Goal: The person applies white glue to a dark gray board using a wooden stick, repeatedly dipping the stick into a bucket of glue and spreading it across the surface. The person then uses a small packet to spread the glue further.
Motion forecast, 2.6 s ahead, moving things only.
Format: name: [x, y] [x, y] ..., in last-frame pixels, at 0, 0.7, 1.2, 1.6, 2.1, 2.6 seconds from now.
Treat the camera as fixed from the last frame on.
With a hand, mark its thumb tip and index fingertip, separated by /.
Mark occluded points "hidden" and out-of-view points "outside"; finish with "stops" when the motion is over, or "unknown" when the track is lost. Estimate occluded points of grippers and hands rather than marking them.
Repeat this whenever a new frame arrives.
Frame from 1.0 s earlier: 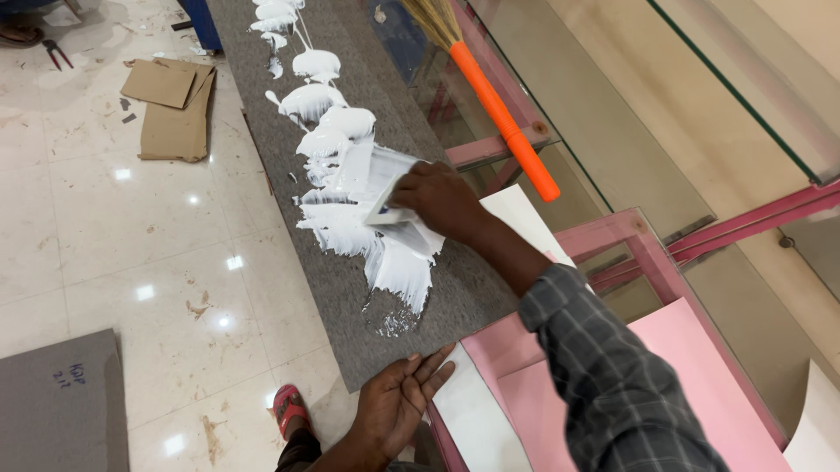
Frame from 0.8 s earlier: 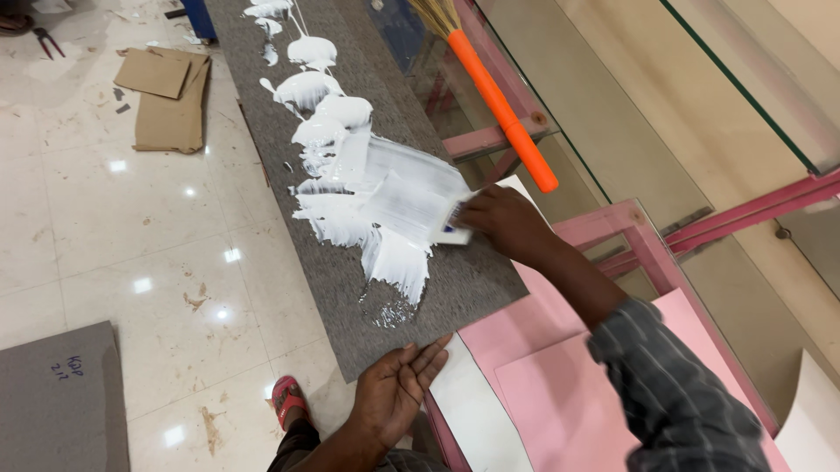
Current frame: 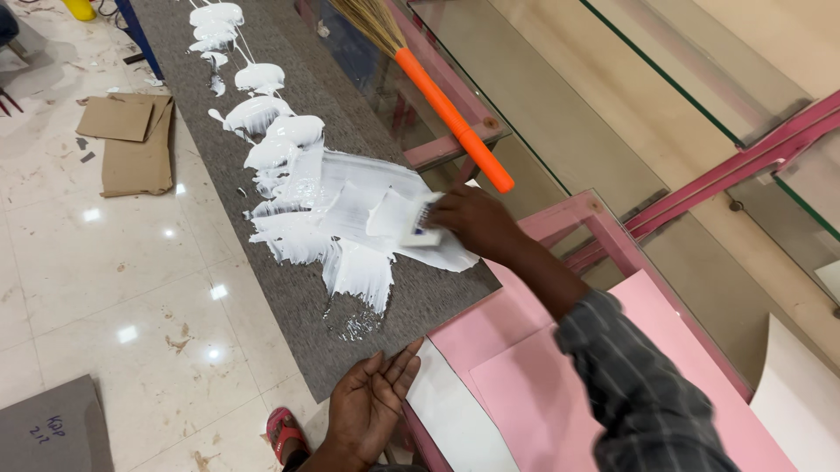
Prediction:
small white packet used as glue spreader: [423, 223] [354, 195] [481, 262] [363, 191] [538, 286] [406, 177]
left hand: [373, 352]/[383, 361] [367, 347]/[384, 334] [364, 342]/[384, 330] [364, 338]/[382, 331] [378, 346]/[393, 349] [382, 348]/[401, 337]
right hand: [445, 224]/[428, 223] [387, 191]/[371, 189] [499, 269]/[476, 262] [389, 181]/[374, 185] [575, 289]/[554, 281] [417, 173]/[402, 172]

